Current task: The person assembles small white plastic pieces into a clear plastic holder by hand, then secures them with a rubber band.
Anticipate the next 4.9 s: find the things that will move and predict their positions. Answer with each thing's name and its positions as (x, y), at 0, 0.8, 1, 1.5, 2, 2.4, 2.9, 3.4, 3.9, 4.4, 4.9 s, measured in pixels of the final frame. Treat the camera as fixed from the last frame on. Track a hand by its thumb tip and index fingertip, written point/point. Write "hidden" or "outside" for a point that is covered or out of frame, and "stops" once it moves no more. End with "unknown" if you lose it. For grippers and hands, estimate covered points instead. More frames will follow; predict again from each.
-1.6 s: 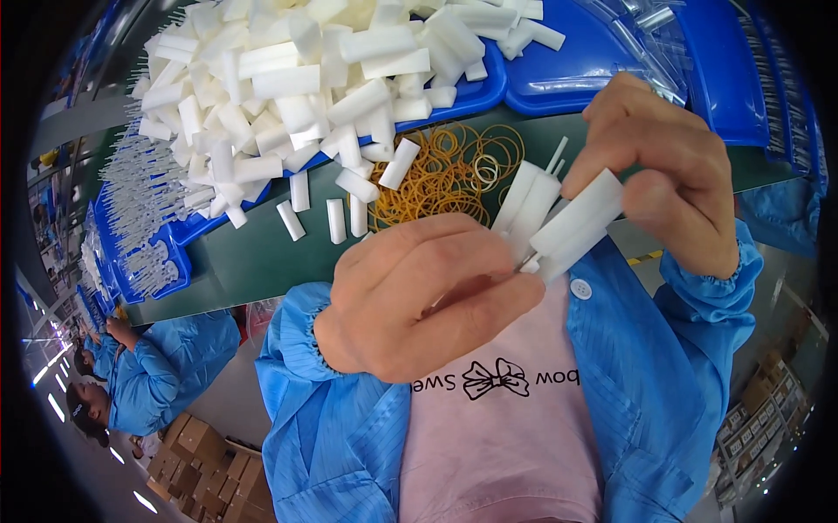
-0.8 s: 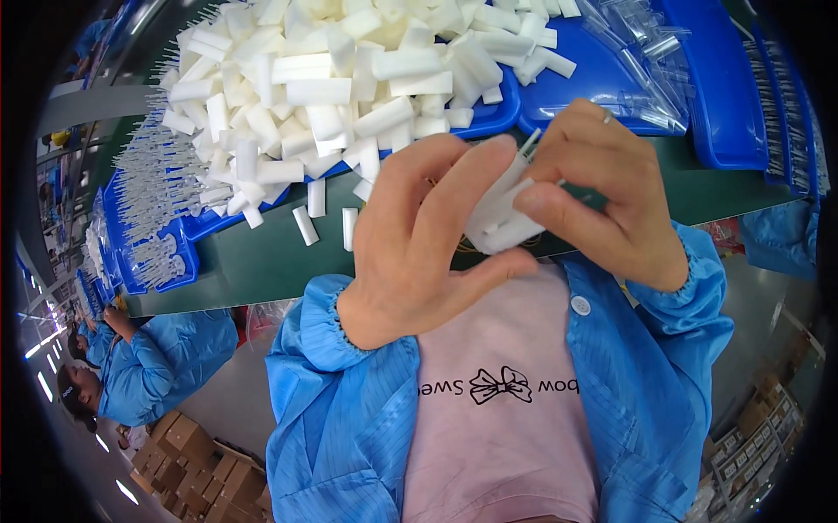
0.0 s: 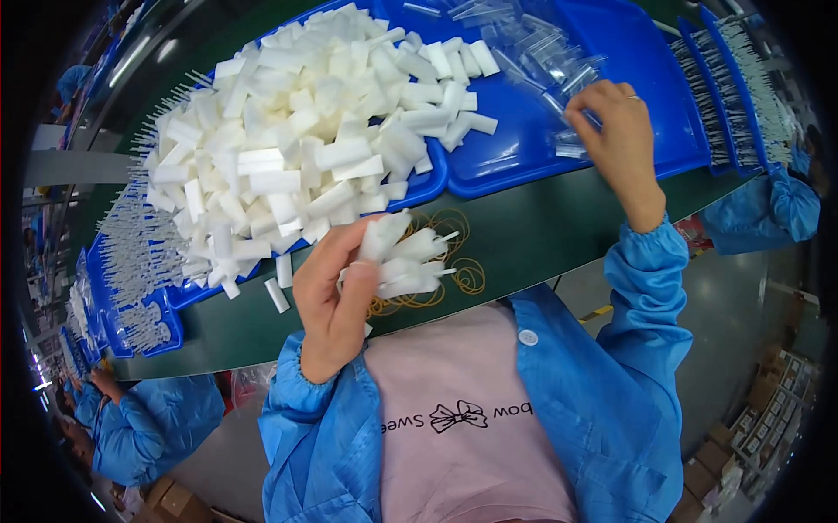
white pronged holder with foam pieces: (399, 258) (376, 263) (381, 266) (423, 261) (422, 281) (418, 284) (414, 277) (417, 257) (434, 246) (452, 271) (453, 265)
clear plastic sleeve: (571, 139) (552, 124) (557, 127) (506, 181) (438, 251) (443, 258) (438, 261) (482, 239) (502, 244) (473, 287) (468, 282)
left hand: (373, 263)/(377, 224) (328, 259)/(357, 223) (330, 263)/(363, 226) (392, 268)/(405, 226) (403, 281)/(408, 239) (410, 289)/(404, 249) (400, 288)/(389, 261) (396, 283)/(374, 208) (415, 289)/(392, 228) (432, 319)/(406, 261) (428, 310)/(405, 252)
right hand: (571, 112)/(574, 107) (563, 140)/(564, 118) (566, 143)/(561, 122) (551, 188)/(539, 112) (489, 263)/(466, 241) (482, 268)/(476, 249) (472, 268)/(474, 240) (507, 251)/(516, 206) (536, 246)/(536, 221) (512, 289)/(524, 270) (499, 287)/(512, 265)

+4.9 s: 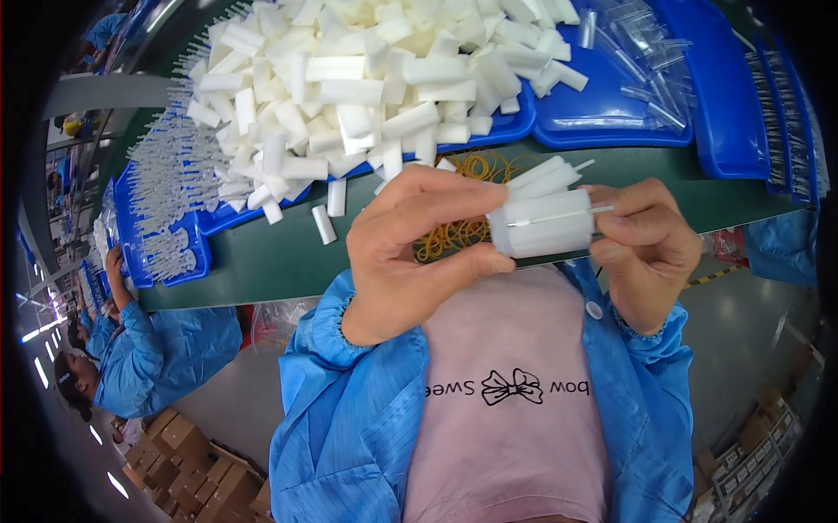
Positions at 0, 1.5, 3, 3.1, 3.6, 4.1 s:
white pronged holder with foam pieces: (540, 214) (519, 195) (498, 216) (496, 222) (493, 251) (500, 194)
clear plastic sleeve: hidden (596, 178) (568, 198) (564, 203) (547, 235) (572, 198)
left hand: (502, 261)/(492, 192) (505, 243)/(502, 188) (471, 216)/(479, 184) (471, 218)/(482, 187) (474, 239)/(487, 208) (491, 223)/(485, 178)
right hand: (584, 247)/(603, 225) (612, 170)/(594, 149) (578, 219)/(594, 184) (578, 220)/(591, 191) (577, 228)/(577, 210) (596, 203)/(589, 150)

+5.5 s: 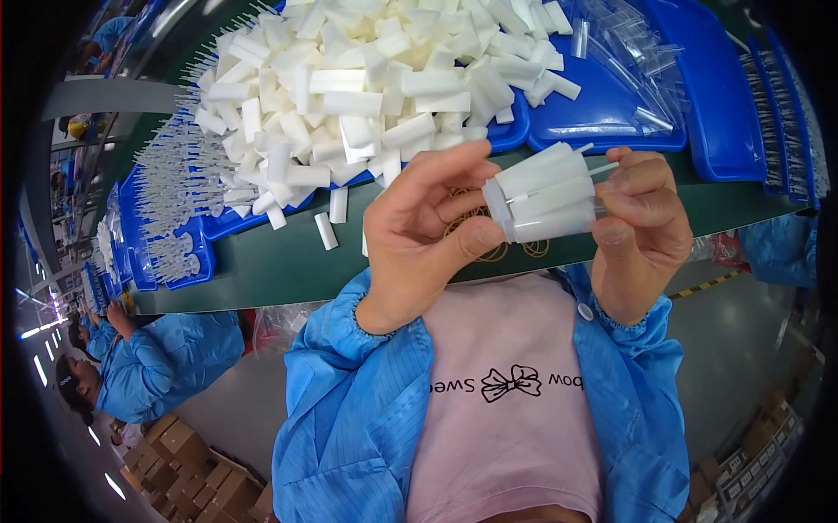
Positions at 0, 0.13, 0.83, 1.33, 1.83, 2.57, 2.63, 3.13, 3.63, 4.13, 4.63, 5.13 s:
white pronged holder with foam pieces: (540, 196) (535, 189) (505, 166) (491, 166) (490, 168) (519, 197) (520, 200) (511, 205) (517, 217) (519, 215) (511, 180) (516, 185)
clear plastic sleeve: (560, 218) (553, 213) (526, 185) (509, 185) (509, 185) (536, 217) (536, 222) hidden hidden hidden hidden hidden
clear plastic sleeve: hidden hidden hidden hidden (584, 119) (613, 137) (595, 150) (585, 167) (597, 185) (561, 196) (585, 174) (588, 188)
left hand: (501, 246)/(485, 163) (501, 228)/(480, 137) (470, 189)/(477, 135) (445, 185)/(467, 135) (432, 184)/(464, 135) (499, 248)/(486, 166) (497, 250)/(486, 169) (487, 248)/(479, 170) (510, 253)/(503, 185) (510, 225)/(511, 189) (470, 202)/(451, 134) (487, 231)/(465, 159)
right hand: (581, 228)/(608, 208) (572, 218)/(596, 200) (607, 50)/(606, 14) (613, 98)/(602, 76) (589, 130)/(580, 110) (605, 174)/(624, 78) (596, 182)/(605, 88) (614, 174)/(596, 131) (622, 204)/(615, 158) (600, 213)/(592, 172) (601, 197)/(601, 152) (616, 214)/(623, 180)

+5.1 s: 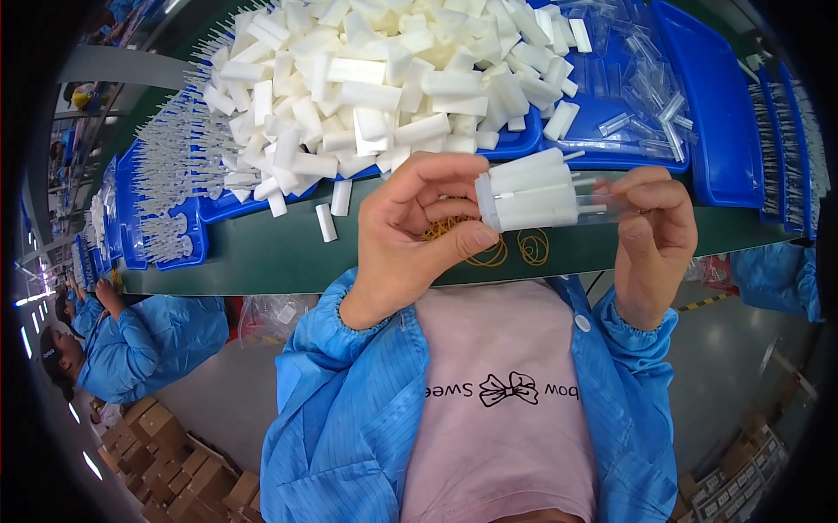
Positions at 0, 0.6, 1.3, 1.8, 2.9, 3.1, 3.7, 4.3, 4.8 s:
white pronged holder with foam pieces: (528, 192) (549, 225) (519, 212) (510, 192) (517, 228) (512, 218) (514, 207) (535, 191) (561, 209)
clear plastic sleeve: (597, 201) (566, 244) (528, 230) (519, 210) hidden hidden hidden hidden hidden
clear plastic sleeve: hidden hidden hidden hidden (596, 223) (585, 228) (582, 201) (595, 199) (574, 227)
left hand: (496, 235)/(480, 163) (510, 267)/(508, 198) (508, 260)/(503, 176) (501, 236)/(486, 156) (501, 264)/(502, 217) (500, 252)/(503, 207) (503, 239)/(505, 200) (507, 236)/(491, 164) (528, 261)/(524, 198)
right hand: (621, 228)/(630, 196) (585, 274)/(608, 252) (568, 247)/(580, 219) (616, 130)/(614, 113) (606, 242)/(620, 181) (596, 252)/(622, 192) (577, 221)/(603, 175) (628, 200)/(631, 171) (622, 242)/(613, 209)

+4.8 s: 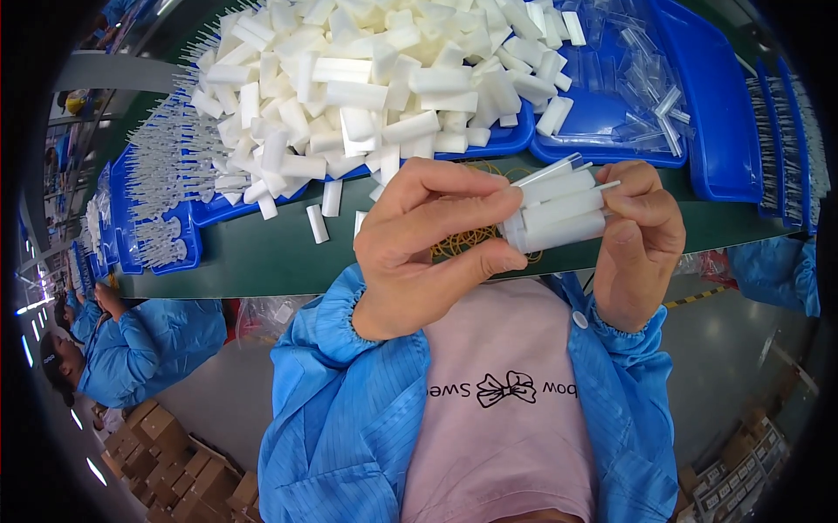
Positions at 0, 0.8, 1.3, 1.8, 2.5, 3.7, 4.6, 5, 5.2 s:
white pronged holder with foam pieces: (553, 209) (492, 177) (489, 179) (500, 189) (511, 201) (502, 191) (502, 191) (529, 243) (533, 269)
clear plastic sleeve: (566, 228) (504, 192) (501, 194) (516, 208) hidden hidden hidden hidden hidden
clear plastic sleeve: hidden hidden (601, 81) (603, 158) (577, 160) (552, 194) (568, 203) (556, 257) (550, 286)
left hand: (519, 263)/(514, 198) (455, 211)/(433, 126) (450, 217)/(429, 136) (464, 236)/(445, 167) (476, 253)/(468, 209) (485, 225)/(489, 189) (468, 242)/(444, 164) (488, 301)/(477, 234) (490, 328)/(484, 267)
right hand: (616, 243)/(607, 209) (624, 85)/(626, 56) (601, 91)/(600, 67) (622, 167)/(602, 147) (604, 157)/(584, 148) (567, 219)/(575, 180) (596, 203)/(599, 173) (591, 263)/(612, 243) (583, 294)/(608, 275)

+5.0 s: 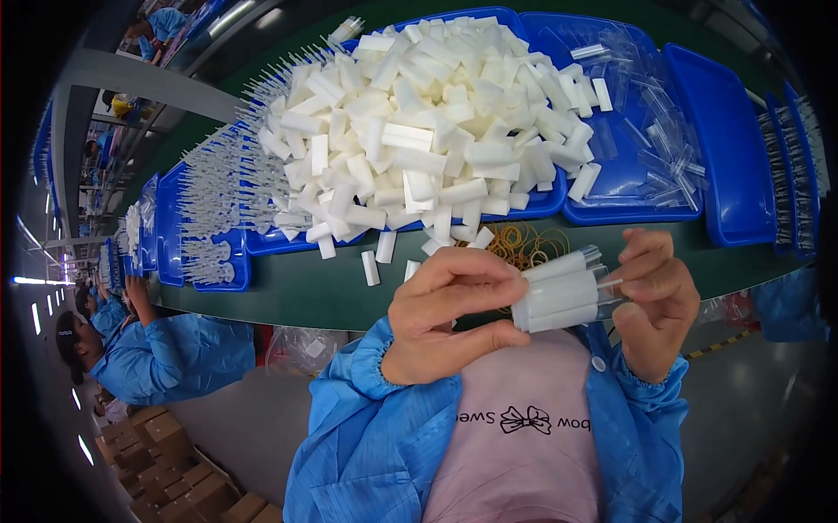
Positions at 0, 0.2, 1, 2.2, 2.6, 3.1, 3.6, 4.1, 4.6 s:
white pronged holder with foam pieces: (558, 294) (561, 315) (557, 318) (412, 275) (451, 282) (490, 284) (535, 276) (513, 282) (481, 289)
clear plastic sleeve: (580, 306) (573, 329) (568, 335) hidden hidden hidden hidden hidden hidden
yellow rubber band: hidden hidden hidden hidden hidden (554, 254) (583, 244) (559, 293) (529, 345)
left hand: (523, 342)/(517, 286) (523, 364)/(522, 312) (519, 371)/(507, 305) (470, 282)/(450, 232) (503, 312)/(494, 247) (527, 315)/(526, 240) (557, 302)/(549, 269) (564, 331)/(572, 291) (464, 240)/(542, 239)
right hand: (609, 310)/(626, 293) (602, 337)/(623, 319) (589, 387)/(628, 340) (581, 261)/(586, 247) (557, 258)/(561, 256) (557, 258)/(563, 259) (610, 231)/(605, 240) (548, 315)/(544, 312) (566, 380)/(566, 363)

